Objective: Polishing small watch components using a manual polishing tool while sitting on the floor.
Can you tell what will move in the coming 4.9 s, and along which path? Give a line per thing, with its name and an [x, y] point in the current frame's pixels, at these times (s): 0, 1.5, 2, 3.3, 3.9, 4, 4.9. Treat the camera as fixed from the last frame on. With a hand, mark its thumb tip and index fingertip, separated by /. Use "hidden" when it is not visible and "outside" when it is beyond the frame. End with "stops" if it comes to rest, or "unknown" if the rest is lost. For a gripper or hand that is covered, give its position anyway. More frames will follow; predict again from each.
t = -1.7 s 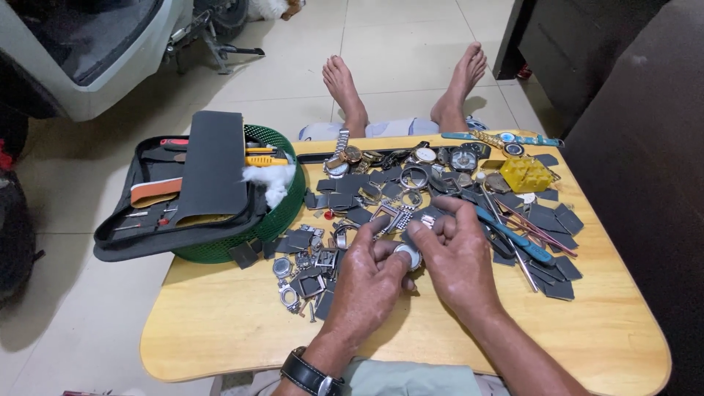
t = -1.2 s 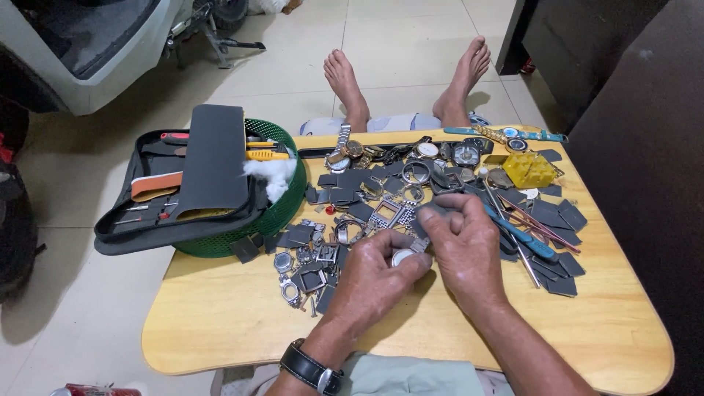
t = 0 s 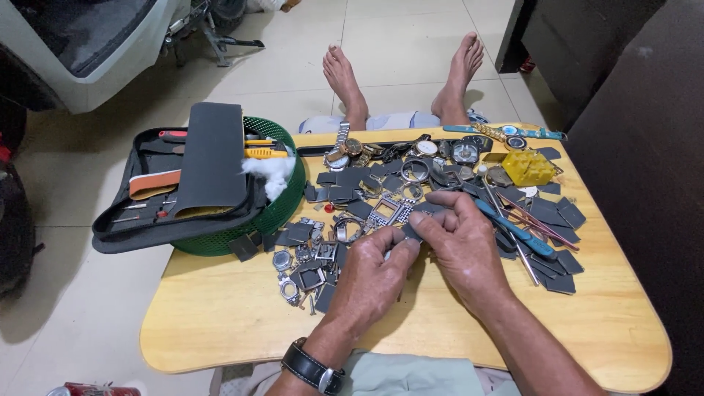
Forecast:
round silver watch with metal band: [405, 246] [405, 243] [410, 241] [402, 266] [397, 263] [399, 263] [403, 256]
small dark gray sandpaper piece: [418, 224] [417, 227] [419, 222] [405, 224] [398, 232] [402, 233] [408, 232]
left hand: [410, 247]/[413, 262] [403, 250]/[417, 249] [407, 247]/[418, 256] [388, 228]/[405, 250] [391, 242]/[411, 238] [391, 245]/[410, 235] [398, 239]/[407, 241]
right hand: [415, 222]/[426, 199] [419, 222]/[417, 208] [423, 214]/[423, 204] [408, 215]/[416, 200] [404, 230]/[395, 217] [405, 232]/[396, 218] [416, 228]/[406, 218]

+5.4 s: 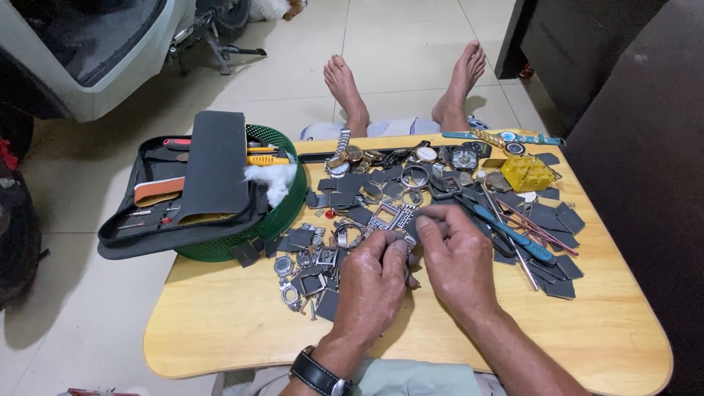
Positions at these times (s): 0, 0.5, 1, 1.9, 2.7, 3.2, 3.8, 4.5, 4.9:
round silver watch with metal band: [406, 251] [406, 249] [403, 253] [403, 254] [402, 256] [391, 259] [393, 257] [389, 257] [392, 262]
small dark gray sandpaper piece: [416, 228] [415, 229] [410, 233] [408, 234] [415, 227] [403, 240] [409, 237] [402, 240] [399, 241]
left hand: [405, 247]/[415, 247] [403, 247]/[414, 252] [398, 245]/[409, 246] [403, 252]/[412, 245] [404, 256]/[412, 249] [406, 264]/[410, 244] [405, 265]/[407, 238] [402, 264]/[400, 226] [405, 271]/[387, 209]
right hand: [423, 225]/[421, 215] [420, 226]/[417, 218] [417, 228]/[417, 218] [414, 228]/[415, 221] [420, 225]/[421, 221] [412, 234]/[416, 231] [412, 231]/[413, 223] [407, 233]/[414, 234] [402, 243]/[404, 235]

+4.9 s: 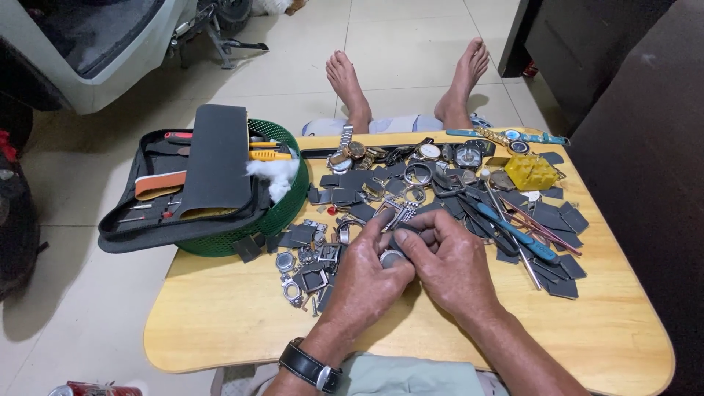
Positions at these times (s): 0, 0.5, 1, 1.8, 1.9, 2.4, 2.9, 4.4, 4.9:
round silver watch with metal band: [393, 260] [406, 252] [404, 248] stops
small dark gray sandpaper piece: [400, 239] [420, 226] [416, 225] [414, 227] [413, 230] [419, 223] [424, 224] [412, 228] [410, 231]
left hand: [406, 269]/[388, 207] [418, 263]/[413, 254] [414, 259]/[417, 248] [416, 256]/[415, 261] [407, 249]/[412, 254] [410, 250]/[410, 257] [408, 250]/[412, 256] [407, 251]/[422, 249] [404, 248]/[417, 247]
right hand: [402, 241]/[405, 232] [421, 229]/[430, 222] [422, 226]/[427, 224] [419, 227]/[423, 226] [419, 230]/[425, 230] [425, 229]/[432, 217] [418, 235]/[424, 215] [411, 228]/[412, 227] [414, 230]/[416, 224]

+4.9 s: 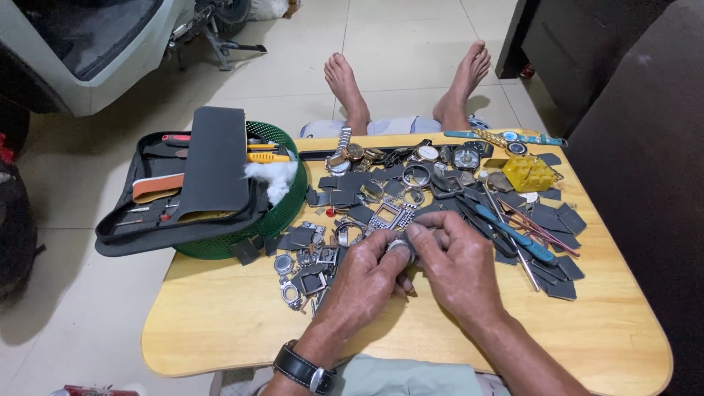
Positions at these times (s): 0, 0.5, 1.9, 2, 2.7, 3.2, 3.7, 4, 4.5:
left hand: [403, 252]/[416, 251] [404, 253]/[417, 251] [400, 252]/[413, 255] [400, 254]/[414, 255] [405, 256]/[416, 264] [406, 257]/[418, 263] [406, 255]/[420, 260] [401, 252]/[414, 259] [403, 259]/[418, 266]

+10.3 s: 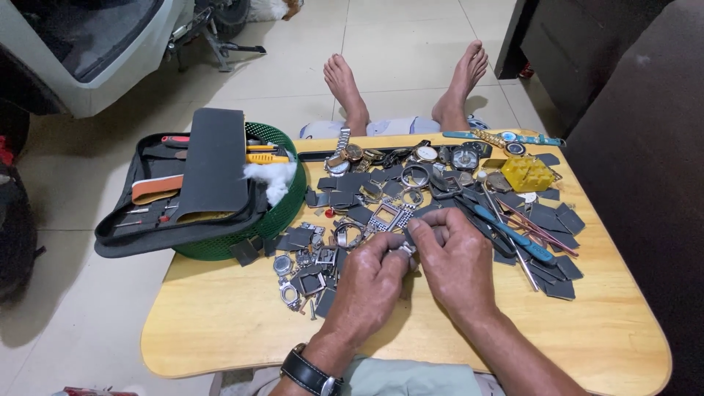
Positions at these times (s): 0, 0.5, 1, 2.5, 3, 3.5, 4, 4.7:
left hand: [400, 256]/[416, 255] [399, 257]/[412, 251] [397, 255]/[412, 247] [401, 265]/[393, 217] [401, 263]/[392, 216] [400, 261]/[390, 215] [398, 269]/[390, 216] [397, 252]/[395, 219]

